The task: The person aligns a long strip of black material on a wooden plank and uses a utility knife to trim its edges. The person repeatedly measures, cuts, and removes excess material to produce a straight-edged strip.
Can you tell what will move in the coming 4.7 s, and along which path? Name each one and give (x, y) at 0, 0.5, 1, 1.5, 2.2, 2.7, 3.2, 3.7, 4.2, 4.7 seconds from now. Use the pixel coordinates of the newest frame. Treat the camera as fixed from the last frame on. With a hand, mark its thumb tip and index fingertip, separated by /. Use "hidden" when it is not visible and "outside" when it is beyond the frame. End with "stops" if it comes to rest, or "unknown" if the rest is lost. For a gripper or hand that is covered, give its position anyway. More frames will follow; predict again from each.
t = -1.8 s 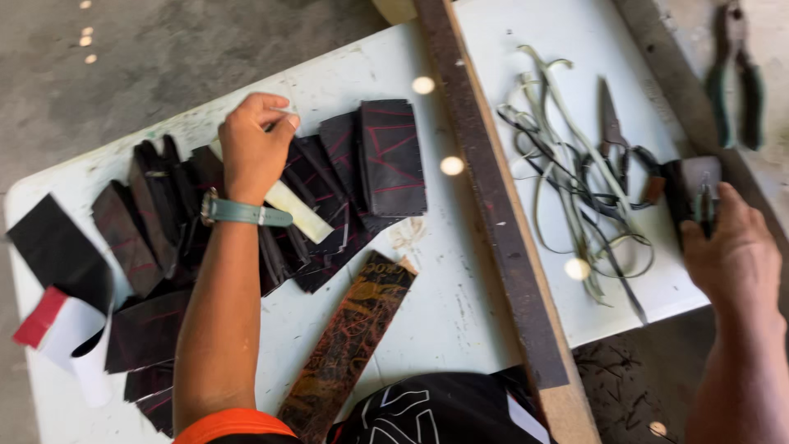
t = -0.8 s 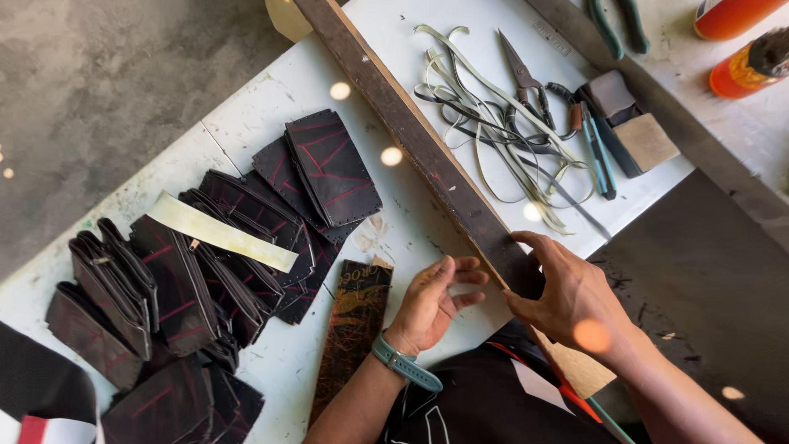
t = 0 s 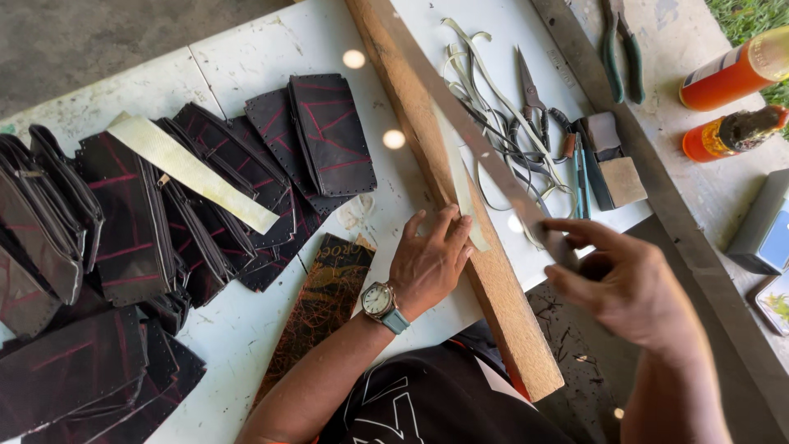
long dark metal ruler: (475, 138) (553, 123) (516, 129) (497, 124) (569, 93) (552, 59) (556, 97) stops
wider black strip with pale backing: hidden hidden hidden hidden (484, 130) (454, 153) (481, 175) (493, 187) (498, 193) (497, 193)
narrow black strip with pale backing: (456, 170) (424, 143) (450, 148) (530, 152) (530, 152) (530, 152) (530, 152) (449, 160) (428, 128) (440, 128)
left hand: (470, 251)/(467, 216) (476, 257)/(471, 225) (475, 258)/(464, 246) (531, 230)/(521, 189) (486, 222)/(484, 210) (436, 244)/(440, 226) (515, 303)/(523, 256) (455, 221)/(459, 168) (456, 174)/(428, 99) (509, 248)/(480, 206)
right hand: (553, 269)/(548, 229) (667, 200)/(623, 178) (610, 241)/(583, 209) (574, 262)/(553, 229) (623, 235)/(615, 186) (600, 199)/(611, 152) (531, 249)/(517, 228) (560, 251)/(557, 224) (560, 276)/(556, 251) (555, 282)/(558, 249)

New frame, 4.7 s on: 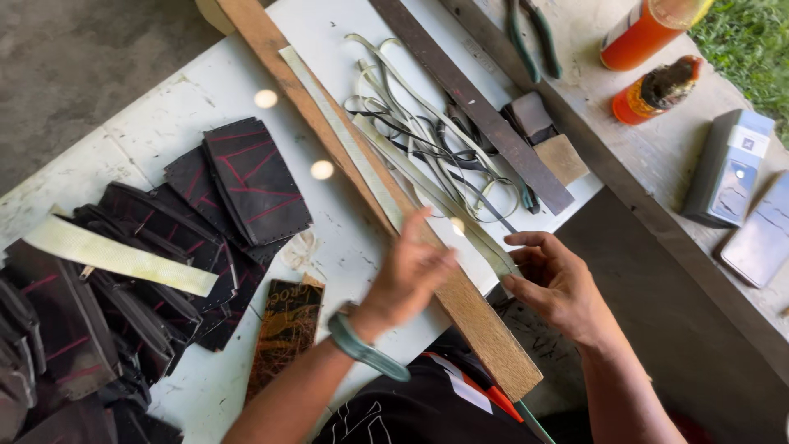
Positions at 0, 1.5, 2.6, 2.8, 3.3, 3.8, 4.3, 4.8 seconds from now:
wider black strip with pale backing: (434, 197) (314, 167) (336, 156) (349, 168) (351, 169) (352, 166) (350, 158) (348, 155)
left hand: (453, 253)/(429, 209) (203, 75)/(197, 78) (236, 45)/(231, 39) (274, 58)/(269, 52) (278, 65)/(272, 58) stops
right hand: (507, 279)/(508, 242) (440, 281)/(439, 273) (428, 267)/(433, 264) (423, 267)/(427, 266) (419, 263)/(421, 248) (418, 264)/(420, 252) (416, 265)/(420, 257) (417, 263)/(427, 261)

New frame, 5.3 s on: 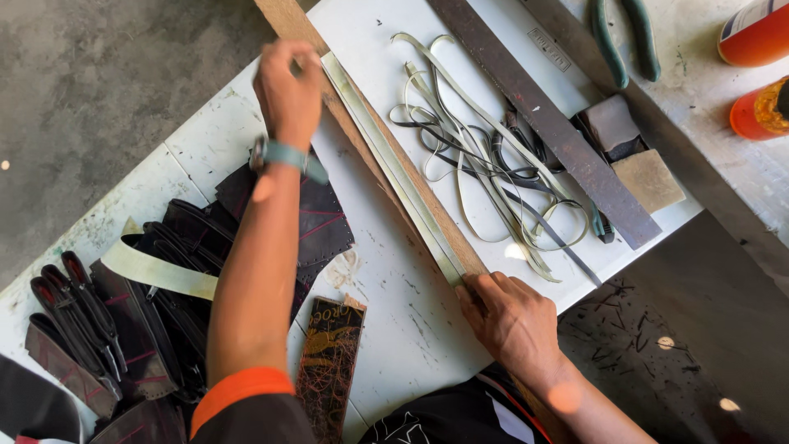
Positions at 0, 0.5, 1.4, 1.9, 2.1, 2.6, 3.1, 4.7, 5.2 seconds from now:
wider black strip with pale backing: (394, 170) (390, 172) (393, 161) (396, 169) (396, 170) (401, 170) (391, 175) (249, 54) (334, 170)
left hand: (313, 55)/(309, 53) (411, 214)/(415, 199) (421, 207)/(416, 189) (350, 95)/(351, 93) (340, 73)/(335, 68) (339, 74)/(330, 64) (335, 75)/(330, 66) (282, 45)/(277, 40) (346, 168)/(334, 158)
right hand: (458, 293)/(473, 288) (459, 297)/(469, 285) (450, 312)/(445, 257) (452, 306)/(443, 259) (457, 310)/(444, 258) (471, 300)/(470, 256) (372, 196)/(373, 148) (476, 368)/(489, 296) (442, 275)/(456, 210)

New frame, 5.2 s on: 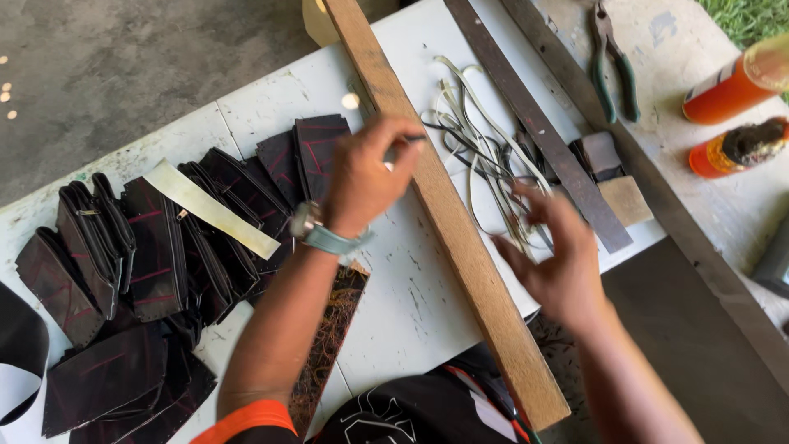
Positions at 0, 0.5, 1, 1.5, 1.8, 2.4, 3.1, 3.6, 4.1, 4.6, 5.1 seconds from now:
wider black strip with pale backing: (413, 138) (405, 123) (445, 103) (437, 176) (434, 176) (433, 182) (433, 180) (436, 179) (436, 170) (434, 172) (431, 174)
left hand: (422, 139)/(418, 127) (386, 138)/(356, 36) (427, 141)/(428, 134) (392, 91)/(398, 95) (391, 97)/(398, 98) (361, 80)/(358, 73) (374, 83)/(373, 79) (403, 85)/(378, 74) (375, 79)/(365, 61) (383, 88)/(374, 70) (382, 89)/(371, 74)
right hand: (486, 243)/(510, 184) (392, 62)/(423, 13) (528, 88)/(546, 66) (481, 279)/(474, 262) (484, 292)/(474, 268) (485, 305)/(477, 278) (481, 300)/(479, 276) (481, 301)/(477, 277) (483, 295)/(485, 276) (484, 294)/(485, 276) (483, 295)/(482, 269)

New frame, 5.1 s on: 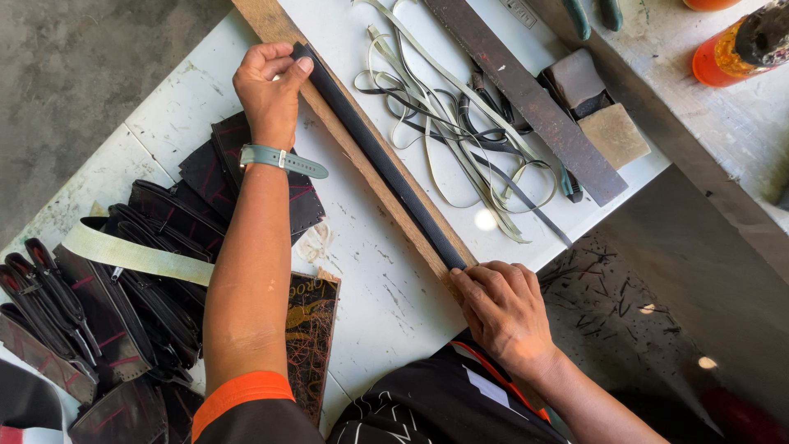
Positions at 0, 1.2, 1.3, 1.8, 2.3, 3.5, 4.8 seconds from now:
wider black strip with pale backing: (382, 160) (386, 173) (385, 167) (391, 173) (392, 171) (383, 146) (401, 165)
left hand: (309, 62)/(290, 48) (317, 74)/(307, 66) (316, 72)/(305, 64) (318, 72)/(312, 65) (329, 83)/(316, 77) (382, 149)/(328, 70) (412, 206)/(392, 168)
right hand: (463, 293)/(453, 268) (461, 300)/(452, 271) (461, 299)/(452, 270) (465, 305)/(453, 273) (466, 303)/(454, 271) (421, 277)/(422, 220) (532, 234)/(552, 184)

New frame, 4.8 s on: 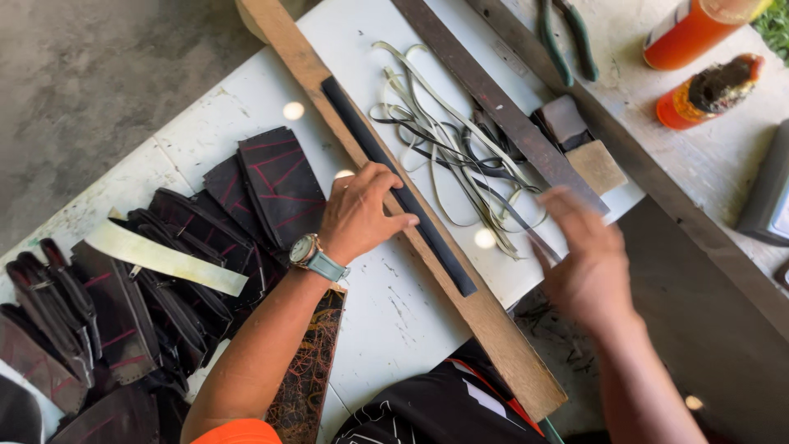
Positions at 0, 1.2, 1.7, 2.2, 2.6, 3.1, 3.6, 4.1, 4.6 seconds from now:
long dark metal ruler: (493, 99) (383, 174) (368, 174) (369, 173) (365, 173) (367, 174) (375, 171) (375, 171) (371, 166)
wider black strip with pale backing: (401, 187) hidden hidden hidden (390, 159) stops
left hand: (413, 221)/(396, 186) (326, 94)/(309, 76) (340, 119)/(321, 93) (341, 120)/(325, 96) (338, 118)/(325, 95) (341, 117)/(326, 94) (342, 118)/(327, 94) (342, 115)/(327, 93) (366, 135)/(340, 107)
right hand: (522, 248)/(538, 205) (485, 347)/(506, 289) (454, 344)/(477, 281) (454, 340)/(467, 280) (454, 338)/(468, 278) (453, 337)/(467, 281) (456, 336)/(466, 282) (457, 334)/(466, 284) (456, 329)/(467, 280)

